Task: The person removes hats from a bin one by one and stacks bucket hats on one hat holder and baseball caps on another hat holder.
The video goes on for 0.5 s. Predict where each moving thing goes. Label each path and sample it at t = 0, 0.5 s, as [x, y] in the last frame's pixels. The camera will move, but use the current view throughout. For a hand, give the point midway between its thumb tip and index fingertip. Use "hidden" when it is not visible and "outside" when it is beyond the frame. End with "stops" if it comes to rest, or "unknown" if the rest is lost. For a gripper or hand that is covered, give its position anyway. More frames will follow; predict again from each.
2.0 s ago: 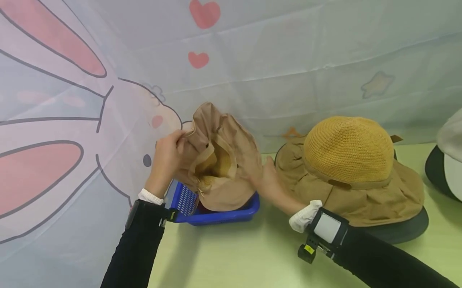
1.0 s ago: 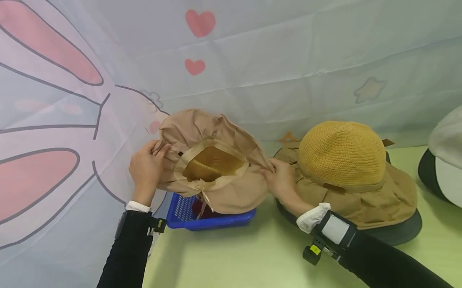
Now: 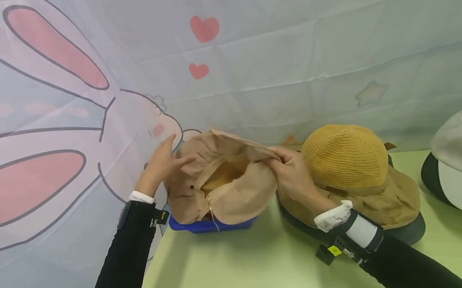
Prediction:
beige bucket hat with yellow woven crown: [221, 176] [227, 184]
left hand: [198, 144] [209, 136]
right hand: [265, 153] [274, 149]

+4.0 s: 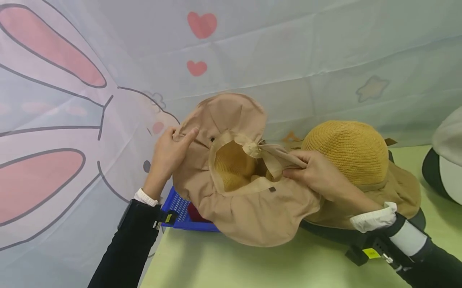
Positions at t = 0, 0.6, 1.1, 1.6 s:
beige bucket hat with yellow woven crown: [242, 168] [228, 160] [213, 177] hidden
left hand: [200, 136] [171, 130] [161, 133] unknown
right hand: [283, 170] [283, 180] [278, 196] unknown

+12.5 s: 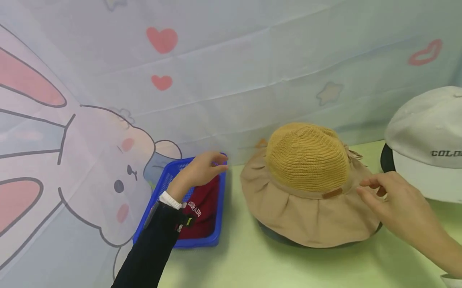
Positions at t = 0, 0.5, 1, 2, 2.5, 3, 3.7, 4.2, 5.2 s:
red Colorado baseball cap: [203, 208] [203, 208] [203, 208] [199, 207] [199, 207] [202, 205] [199, 198] [199, 192] [195, 146]
left hand: [235, 162] [197, 187] [192, 199] [198, 209] [200, 212] [198, 210] [184, 194] [191, 188] [162, 170]
right hand: [355, 187] [281, 202] [232, 207] [215, 215] [219, 218] [223, 216] [223, 215] [220, 207] [237, 157]

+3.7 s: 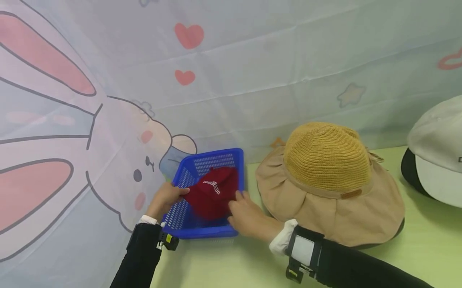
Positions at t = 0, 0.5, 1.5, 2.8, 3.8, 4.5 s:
red Colorado baseball cap: [214, 193] [215, 186] [218, 140] [220, 152] [242, 193] hidden
left hand: [198, 187] [207, 182] [184, 161] [189, 159] [207, 167] unknown
right hand: [238, 210] [235, 202] [255, 153] [261, 148] [263, 155] unknown

